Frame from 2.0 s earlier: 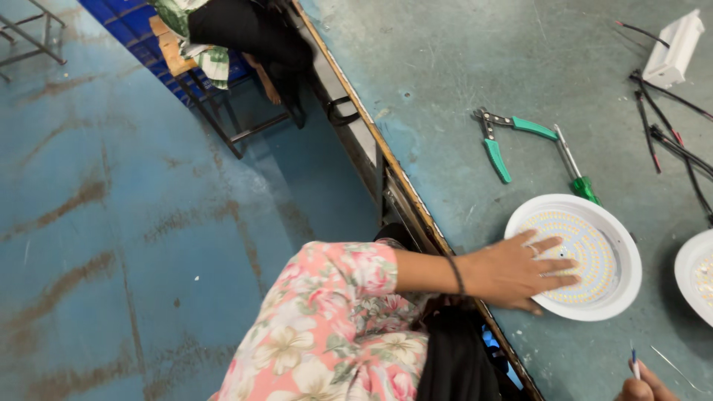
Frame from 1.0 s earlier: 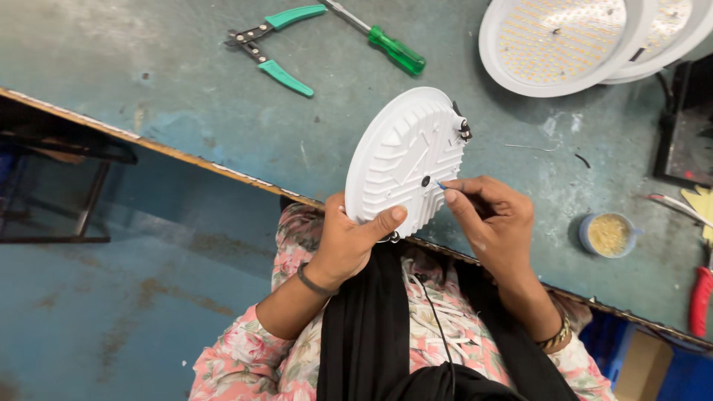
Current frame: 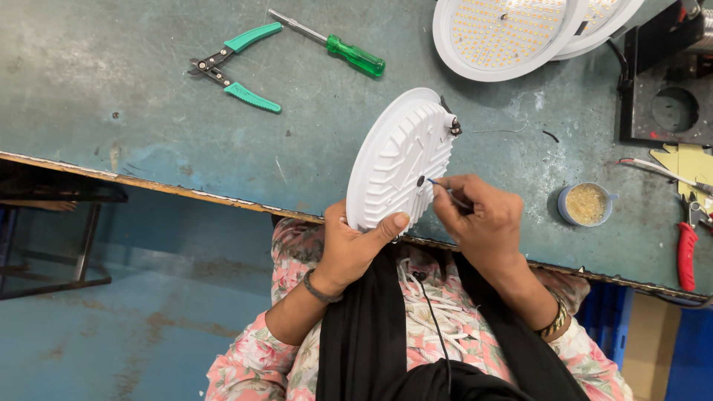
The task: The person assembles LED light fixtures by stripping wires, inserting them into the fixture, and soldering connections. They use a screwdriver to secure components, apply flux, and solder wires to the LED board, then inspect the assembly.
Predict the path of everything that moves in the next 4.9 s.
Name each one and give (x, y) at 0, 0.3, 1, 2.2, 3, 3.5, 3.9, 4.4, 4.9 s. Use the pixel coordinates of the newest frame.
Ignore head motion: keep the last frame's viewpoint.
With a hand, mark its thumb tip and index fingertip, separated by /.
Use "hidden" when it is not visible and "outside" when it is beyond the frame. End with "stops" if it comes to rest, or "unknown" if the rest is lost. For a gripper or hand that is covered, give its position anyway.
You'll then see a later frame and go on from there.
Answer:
round white LED light fixture: (401, 163) (401, 164) (399, 165) (406, 162) (509, 193) (517, 201) (521, 198) (511, 191) (509, 190)
short white cable with connector: (455, 197) (453, 204) (551, 215) (534, 229) hidden hidden hidden hidden hidden
left hand: (402, 218)/(402, 192) (402, 219)/(399, 194) (401, 222)/(397, 199) (409, 215)/(406, 195) (476, 271)/(519, 261) (481, 278)/(523, 266) (484, 275)/(523, 265) (476, 266)/(517, 255) (476, 268)/(515, 254)
right hand: (437, 189)/(445, 186) (429, 194)/(439, 192) (434, 195)/(444, 189) (430, 191)/(439, 186) (535, 223)/(506, 195) (541, 234)/(515, 209) (539, 230)/(518, 209) (532, 225)/(514, 209) (525, 213)/(511, 204)

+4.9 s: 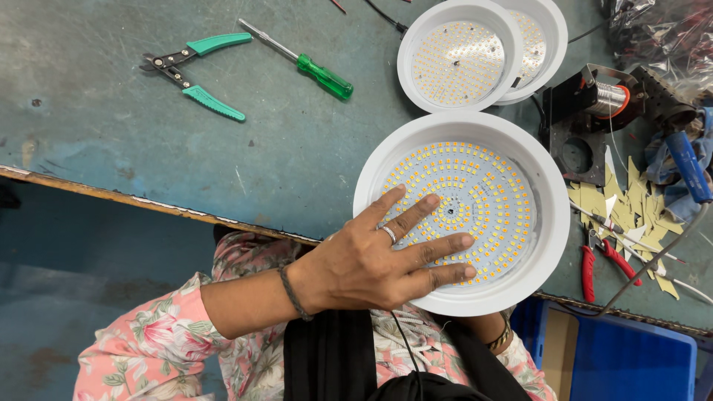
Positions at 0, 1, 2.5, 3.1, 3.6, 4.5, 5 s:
round white LED light fixture: (460, 213) (453, 217) (400, 164) (405, 165) (402, 168) (394, 163) (414, 155)
short white cable with connector: hidden hidden (441, 216) (440, 211) (438, 211) (413, 213) (410, 187)
left hand: (434, 283)/(468, 269) (429, 288)/(461, 274) (394, 224)/(395, 205) (399, 223)/(398, 208) (397, 225)/(395, 205) (408, 206)/(404, 189) (415, 209)/(428, 180)
right hand: (471, 234)/(459, 225) (458, 224)/(452, 225) (428, 200)/(438, 207) (426, 197)/(432, 198) (423, 198)/(436, 198) (448, 208)/(451, 204) (456, 200)/(476, 191)

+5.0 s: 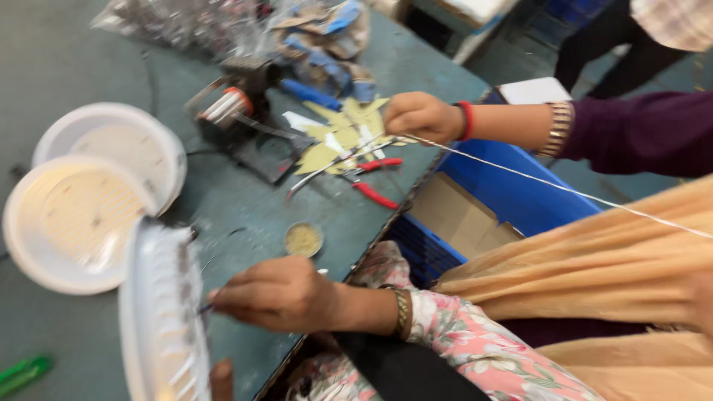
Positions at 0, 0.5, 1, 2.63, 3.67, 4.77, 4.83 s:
round white LED light fixture: (165, 317) (287, 260) (271, 255) (168, 352) (149, 392) (159, 383) (159, 383)
short white cable with connector: (223, 303) hidden hidden hidden outside stops
left hand: (229, 333)/(203, 311) (297, 362)/(309, 328) (280, 365)/(290, 325) outside/(226, 375) outside/(199, 394) outside outside
right hand: (226, 310)/(221, 295) (316, 281)/(309, 268) (409, 156)/(395, 152) (431, 182)/(430, 181) (301, 246)/(290, 241) (294, 277)/(281, 272) (293, 277)/(280, 272)

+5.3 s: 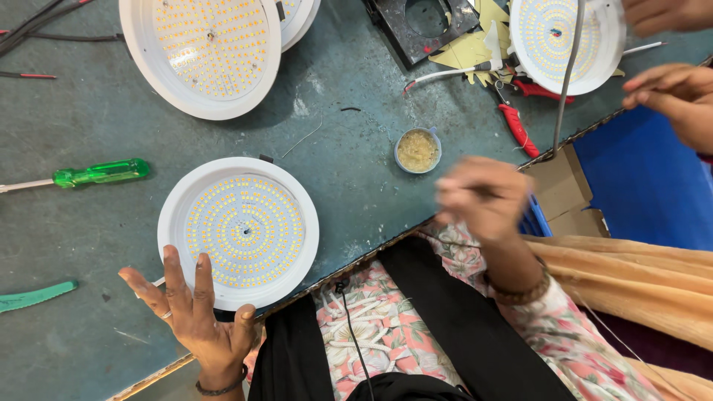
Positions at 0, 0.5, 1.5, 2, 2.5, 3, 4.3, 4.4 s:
round white LED light fixture: (238, 233) (238, 233) (247, 218) (68, 243) stops
short white cable with connector: (154, 284) (154, 284) (158, 275) (2, 305) stops
round white LED light fixture: (567, 36) (568, 34) (404, 138) (263, 226) (175, 275) (296, 248) stops
left hand: (251, 305)/(208, 256) (246, 300)/(210, 255) (293, 281)/(262, 267) (283, 302)/(224, 261) (78, 260)/(101, 188) (301, 174)/(293, 165) (305, 231)/(298, 235) (305, 230)/(298, 234)
right hand: (451, 186)/(450, 183) (563, 103)/(568, 79) (585, 81)/(600, 55) (368, 229)/(346, 234) (335, 267)/(322, 189) (355, 218)/(341, 185) outside outside

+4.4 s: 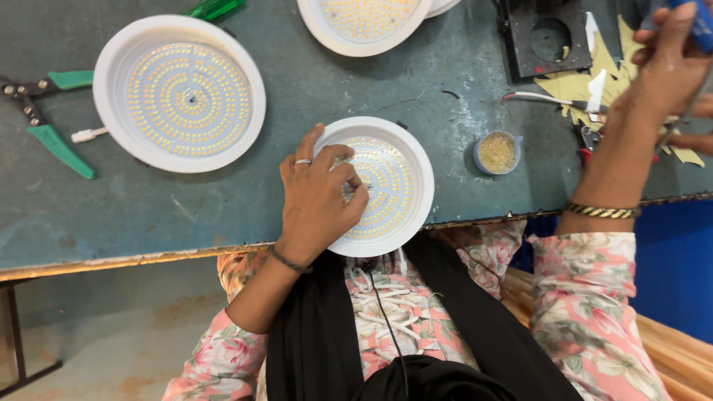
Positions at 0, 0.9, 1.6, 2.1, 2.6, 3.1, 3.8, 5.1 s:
blue-handled soldering iron: (695, 20) (524, 174) (502, 156) (495, 159) (509, 164) (498, 159) (515, 170) (501, 168)
left hand: (359, 187)/(351, 189) (366, 188)/(359, 192) (368, 187)/(360, 191) (367, 187)/(360, 191) (365, 193)/(363, 191) (371, 197)/(367, 188) (369, 190)/(367, 181) (370, 187)/(369, 181)
right hand: outside (550, 156)/(554, 159) (509, 135)/(523, 145) (489, 143)/(507, 152) (519, 147)/(532, 152) (497, 144)/(512, 149) (528, 160)/(541, 160) (497, 154)/(515, 156)

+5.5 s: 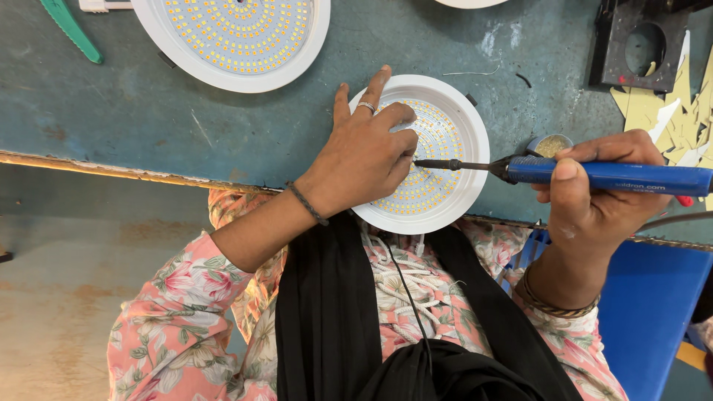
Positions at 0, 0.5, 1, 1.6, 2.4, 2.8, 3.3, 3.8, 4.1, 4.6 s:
round white LED light fixture: (413, 154) (414, 154) (414, 154) (415, 154) (423, 165) (419, 167) (417, 167) (421, 167) stops
blue-handled soldering iron: (568, 173) (576, 173) (571, 174) (587, 172) (632, 186) (561, 152) (560, 158) (625, 191) (614, 211) (576, 192)
left hand: (406, 157)/(405, 149) (407, 157)/(405, 150) (407, 155)/(405, 145) (412, 154)/(407, 148) (414, 162)/(410, 163) (411, 168)/(416, 163) (408, 179)/(405, 174) (409, 174)/(405, 173) stops
right hand: (567, 156)/(577, 165) (589, 155)/(599, 165) (575, 157)/(586, 164) (616, 154)/(625, 163) (683, 225)/(667, 198) (576, 210)/(575, 184) (584, 210)/(583, 184) (659, 253)/(631, 201) (695, 247)/(665, 213) (609, 185)/(627, 187)

